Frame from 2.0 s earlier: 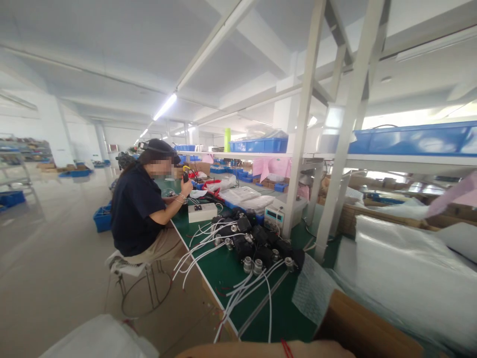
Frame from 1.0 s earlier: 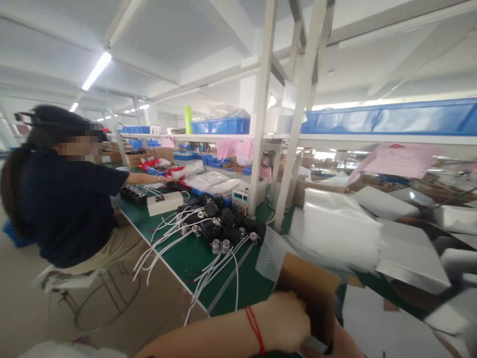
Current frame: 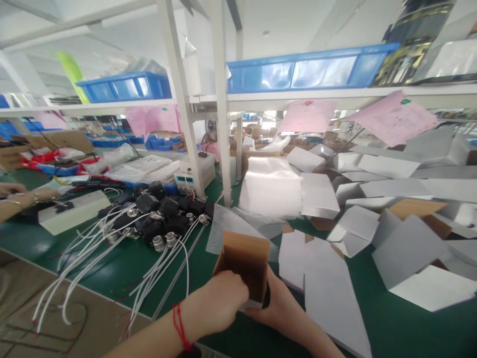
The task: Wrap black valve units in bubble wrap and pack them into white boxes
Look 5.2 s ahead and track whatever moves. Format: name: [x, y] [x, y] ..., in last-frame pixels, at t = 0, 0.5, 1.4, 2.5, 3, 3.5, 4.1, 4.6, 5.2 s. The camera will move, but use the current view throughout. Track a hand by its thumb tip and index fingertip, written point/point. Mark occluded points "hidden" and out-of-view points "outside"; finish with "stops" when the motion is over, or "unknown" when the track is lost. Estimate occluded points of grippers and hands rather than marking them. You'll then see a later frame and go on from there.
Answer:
white cardboard box with brown inside: [243, 271] [243, 274] [250, 275] [267, 230] stops
black valve unit with white cable: hidden hidden hidden hidden hidden [193, 208] [208, 210] [210, 250] [218, 255]
left hand: [232, 301]/[238, 305] [239, 304]/[241, 304] [229, 274]/[228, 253] unknown
right hand: [251, 308]/[246, 269] [243, 310]/[246, 269] [263, 269]/[265, 249] unknown

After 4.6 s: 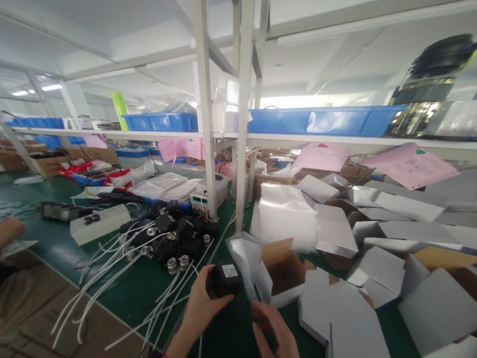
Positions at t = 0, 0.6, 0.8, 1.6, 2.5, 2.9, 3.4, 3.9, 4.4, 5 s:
black valve unit with white cable: [225, 280] [236, 291] [272, 299] [293, 316] [295, 330] [264, 310] [272, 336] [255, 306] [270, 330] [263, 308]
left hand: [228, 294]/[218, 269] [245, 302]/[225, 282] [264, 323]/[258, 294] [281, 334]/[275, 281] [270, 356]/[277, 287] [265, 309]/[251, 285] [270, 312]/[264, 295] [251, 286]/[254, 292] [265, 308]/[264, 304] [265, 315]/[258, 290]
right hand: [256, 323]/[251, 307] [239, 314]/[249, 282] [276, 308]/[269, 292] [301, 314]/[276, 307] [291, 338]/[291, 301] [284, 345]/[279, 313] [302, 298]/[300, 320] [273, 347]/outside [284, 308]/[285, 331] [285, 343]/[276, 343]

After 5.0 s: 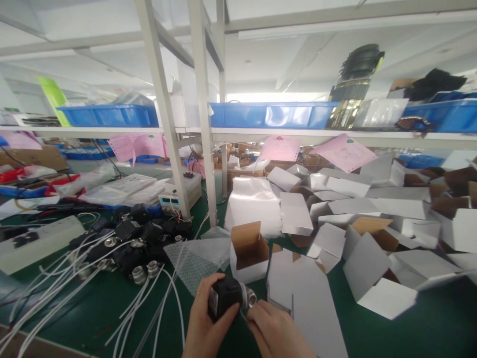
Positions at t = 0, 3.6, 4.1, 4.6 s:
black valve unit with white cable: [229, 298] [230, 305] [227, 282] [230, 280]
bubble wrap bag: [195, 262] [211, 310] [230, 301] [235, 285]
left hand: [231, 304]/[225, 282] [265, 342]/[270, 348] [215, 319]/[229, 319] [237, 294]/[243, 304]
right hand: [252, 325]/[244, 327] [245, 305]/[242, 305] [235, 280]/[237, 276] [249, 316]/[241, 299]

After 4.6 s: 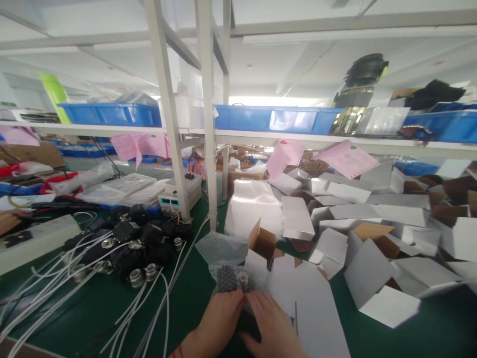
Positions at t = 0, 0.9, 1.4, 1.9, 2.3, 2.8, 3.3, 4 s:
white cardboard box with brown inside: [261, 251] [261, 251] [261, 251] [259, 257] [241, 289] [240, 299] [246, 301] [244, 305]
black valve unit with white cable: [231, 284] [245, 291] [273, 298] [342, 294] [246, 283] [240, 317] [243, 311] [241, 318]
bubble wrap bag: [238, 290] [250, 289] [274, 296] [340, 290] [245, 280] [240, 317] [243, 309] [241, 316]
left hand: [239, 300]/[244, 310] [236, 301]/[233, 280] [269, 297]/[266, 288] [246, 262]/[255, 268] [219, 287]/[226, 297] [230, 323]/[235, 311] [248, 341]/[244, 322] [236, 333]/[237, 314]
right hand: [252, 323]/[243, 304] [263, 301]/[253, 286] [269, 308]/[271, 289] [306, 290]/[341, 276] [258, 297]/[243, 274] [246, 337]/[234, 296] [251, 346]/[249, 333] [250, 297]/[248, 290]

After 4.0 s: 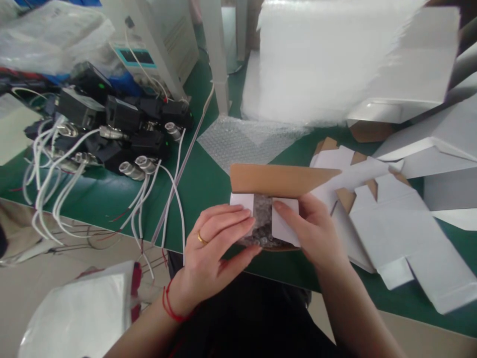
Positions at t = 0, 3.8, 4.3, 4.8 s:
black valve unit with white cable: [151, 148] [151, 148] [155, 150] [177, 174]
left hand: [253, 240]/[256, 226] [137, 225]/[143, 215] [155, 160]/[135, 143] [174, 184]/[145, 154]

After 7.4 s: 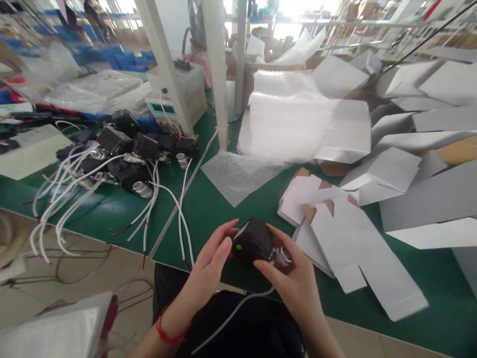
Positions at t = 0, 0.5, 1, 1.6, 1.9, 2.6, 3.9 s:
black valve unit with white cable: [256, 245] [234, 256] [220, 248] [224, 273] [223, 256] [251, 253] [306, 251]
bubble wrap bag: [238, 176] [238, 176] [238, 176] [238, 176] [238, 176] [238, 176] [204, 206]
left hand: [230, 234]/[237, 223] [243, 275]/[232, 230] [228, 252]/[221, 235] [228, 253]/[231, 247] [218, 233]/[226, 237] [252, 236]/[251, 237] [234, 240]/[235, 238]
right hand: [253, 258]/[264, 230] [255, 257]/[245, 244] [254, 268]/[255, 293] [252, 248]/[253, 254] [254, 268]/[250, 284] [274, 262]/[275, 257] [307, 272]/[313, 258]

